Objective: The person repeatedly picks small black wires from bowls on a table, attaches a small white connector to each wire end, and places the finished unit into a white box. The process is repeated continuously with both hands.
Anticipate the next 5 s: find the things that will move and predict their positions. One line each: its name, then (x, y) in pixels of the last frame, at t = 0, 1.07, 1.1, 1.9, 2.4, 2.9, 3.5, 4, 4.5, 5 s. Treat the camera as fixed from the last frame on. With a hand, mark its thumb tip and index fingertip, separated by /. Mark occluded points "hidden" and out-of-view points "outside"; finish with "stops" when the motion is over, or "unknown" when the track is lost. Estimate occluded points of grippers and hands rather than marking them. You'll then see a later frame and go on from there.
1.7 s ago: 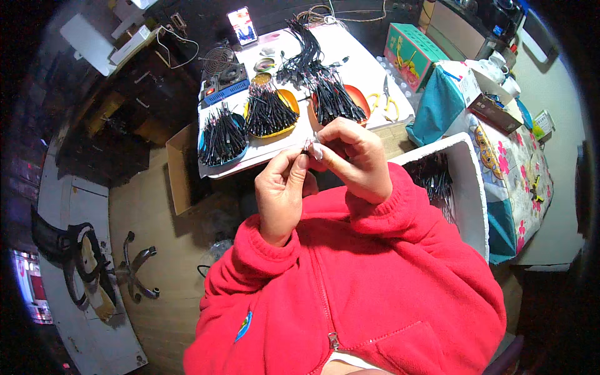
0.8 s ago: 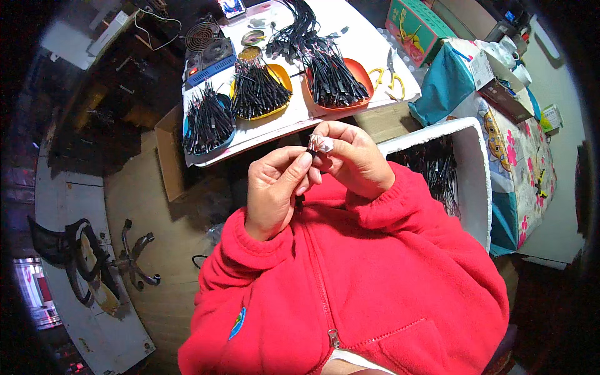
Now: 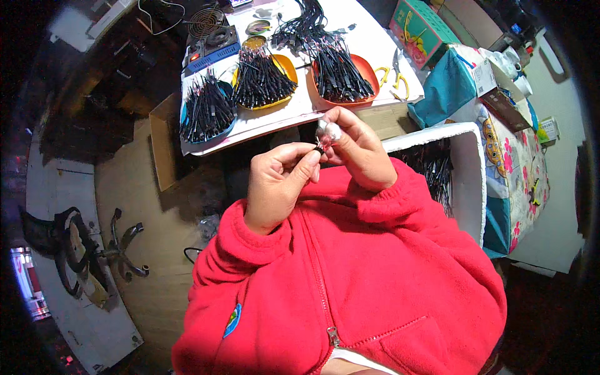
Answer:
black cable bundle with stripped ends: (318, 150) (330, 179) (330, 179) (327, 180) (330, 180) (328, 177) (328, 185) (323, 197) (308, 195) (319, 197)
left hand: (318, 156)/(324, 155) (327, 181)/(332, 186) (327, 182)/(332, 186) (323, 185)/(323, 180) (326, 185)/(327, 178) (326, 185)/(327, 176) (324, 191)/(325, 183) (317, 195)/(323, 197) (302, 196)/(309, 191) (314, 197)/(320, 193)
right hand: (331, 128)/(323, 128) (352, 181)/(347, 163) (351, 180)/(347, 164) (351, 182)/(349, 169) (348, 178)/(342, 177) (339, 179)/(339, 174) (348, 185)/(344, 175) (337, 193)/(334, 183) (377, 153)/(370, 146) (337, 191)/(334, 183)

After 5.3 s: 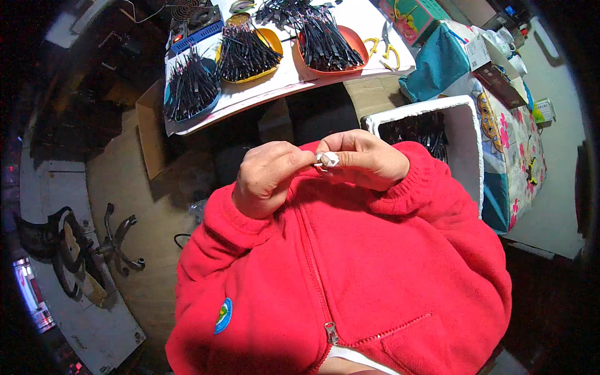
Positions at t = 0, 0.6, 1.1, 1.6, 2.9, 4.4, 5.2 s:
black cable bundle with stripped ends: (317, 163) (308, 162) (304, 161) (310, 163) (293, 147) (234, 23) (234, 25)
left hand: (300, 170)/(311, 160) (306, 162)/(310, 160) (294, 159)/(305, 154) (299, 163)/(311, 157) (291, 153)/(296, 144) (232, 24)/(234, 21) (230, 25)/(232, 23)
right hand: (327, 153)/(317, 161) (327, 166)/(328, 154) (321, 159)/(320, 141) (320, 163)/(325, 151) (317, 154)/(307, 136) (293, 147)/(293, 151) (291, 146)/(289, 151)

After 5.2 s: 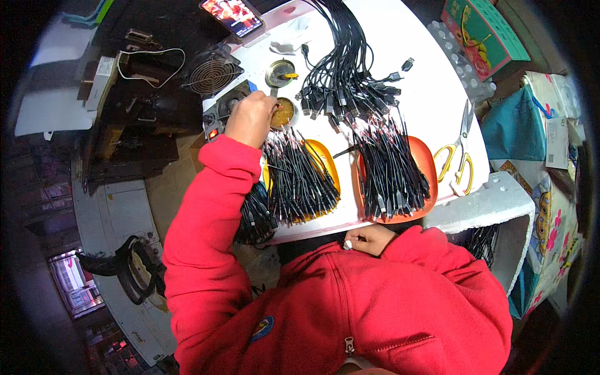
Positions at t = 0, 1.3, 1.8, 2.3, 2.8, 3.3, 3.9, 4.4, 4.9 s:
black cable bundle with stripped ends: (276, 107) (228, 107) (225, 103) (82, 253) outside (503, 233) hidden hidden hidden
left hand: (271, 108)/(272, 103) (225, 108)/(225, 105) (220, 105)/(219, 102) (86, 255)/(84, 249) outside (290, 258)/(292, 239) (224, 205)/(223, 204) (249, 176)/(242, 183) (251, 178)/(246, 182)
right hand: (349, 245)/(347, 246) (350, 240)/(347, 242) (351, 238)/(350, 241) (355, 246)/(356, 245) outside (503, 245)/(501, 244) (502, 219)/(505, 219) (363, 227)/(374, 226) (323, 141)/(337, 144)

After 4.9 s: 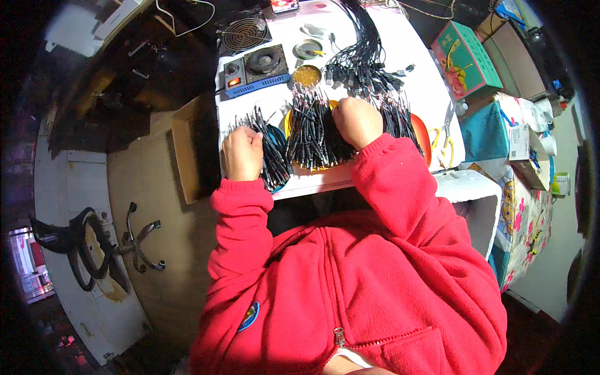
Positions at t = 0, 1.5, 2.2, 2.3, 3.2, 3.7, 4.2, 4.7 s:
short black cable with silver plug: (255, 134) (330, 180) (341, 194) (344, 197) (341, 196) (354, 208) (340, 173) (344, 168)
short black cable with round plug: (331, 114) (332, 193) (343, 196) (346, 199) (343, 197) (356, 209) (341, 175) (345, 169)
short black cable with flat plug: hidden hidden hidden hidden hidden hidden (403, 136) (417, 139)
left hand: (260, 133)/(252, 137) (326, 181)/(329, 168) (337, 197)/(348, 189) (339, 202)/(350, 193) (338, 202)/(345, 190) (351, 216)/(358, 207) (336, 177)/(343, 172) (340, 174)/(348, 168)
right hand: (336, 111)/(346, 116) (349, 189)/(352, 181) (360, 186)/(350, 179) (361, 191)/(351, 182) (361, 187)/(349, 187) (365, 201)/(346, 196) (410, 132)/(413, 130) (421, 131)/(426, 131)

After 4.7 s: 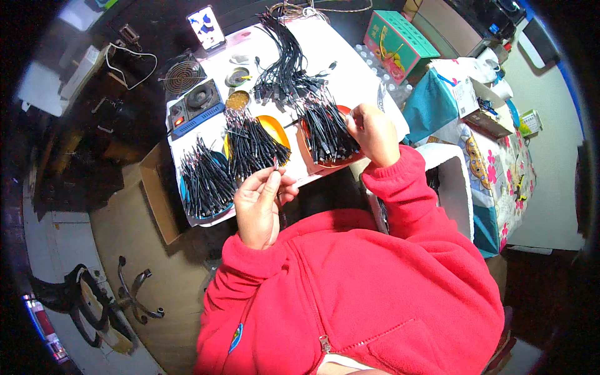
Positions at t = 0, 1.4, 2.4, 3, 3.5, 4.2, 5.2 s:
short black cable with silver plug: (276, 170) (303, 179) (287, 182) (264, 169) (245, 167) (213, 147) (243, 198)
short black cable with round plug: (277, 171) (304, 180) (288, 183) (266, 170) (247, 168) (215, 148) (244, 199)
short black cable with flat plug: (349, 127) (308, 177) (290, 181) (267, 168) (247, 166) (216, 146) (245, 197)
long black USB cable: hidden hidden hidden (308, 66) (309, 32) (288, 193) (270, 46)
left hand: (273, 176)/(280, 169) (299, 183)/(304, 175) (285, 189)/(292, 180) (260, 171)/(269, 172) (243, 170)/(252, 170) (216, 153)/(222, 148) (243, 203)/(254, 198)
right hand: (350, 118)/(355, 116) (317, 175)/(321, 168) (294, 158)/(288, 160) (306, 63)/(314, 66) (307, 6)/(313, 14) (296, 208)/(302, 206) (275, 59)/(273, 64)

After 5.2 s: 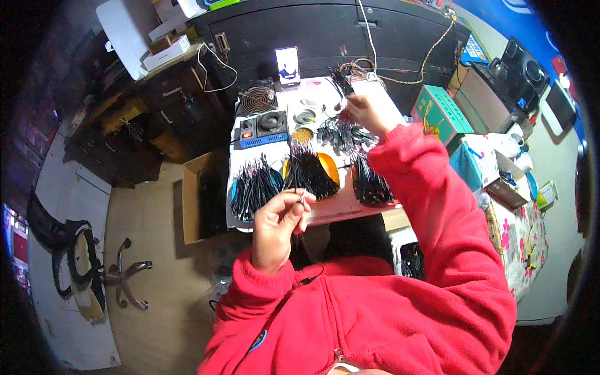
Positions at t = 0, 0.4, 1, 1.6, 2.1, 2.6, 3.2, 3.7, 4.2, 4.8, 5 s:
short black cable with silver plug: (301, 202) (291, 198) (295, 216) (345, 243) (370, 257) (374, 255) (379, 258) (374, 260) (373, 265) (365, 256) (361, 268)
short black cable with round plug: (302, 202) (292, 199) (296, 217) (346, 243) (371, 258) (375, 255) (379, 259) (374, 261) (374, 266) (366, 257) (362, 268)
short black cable with flat plug: (303, 201) (292, 197) (298, 216) (348, 243) (372, 257) (376, 254) (381, 258) (376, 261) (375, 266) (367, 256) (363, 268)
long black USB cable: (341, 97) (328, 92) (314, 221) (351, 244) (380, 254) (378, 255) (380, 261) (374, 264) (374, 268) (366, 258) (361, 270)
left hand: (301, 205)/(309, 205) (294, 207)/(300, 207) (293, 221)/(302, 212) (345, 247)/(349, 241) (366, 258)/(372, 262) (368, 256)/(369, 250) (374, 262)/(377, 260) (369, 264)/(376, 260) (371, 269)/(376, 268) (361, 261)/(364, 263) (358, 270)/(360, 274)
right hand: (343, 108)/(339, 113) (330, 93)/(330, 98) (321, 236)/(321, 227) (362, 251)/(366, 244) (380, 258)/(385, 253) (388, 255)/(391, 245) (386, 266)/(391, 260) (389, 261)/(385, 254) (383, 261)/(372, 253) (381, 234)/(384, 238) (393, 237)/(392, 228)

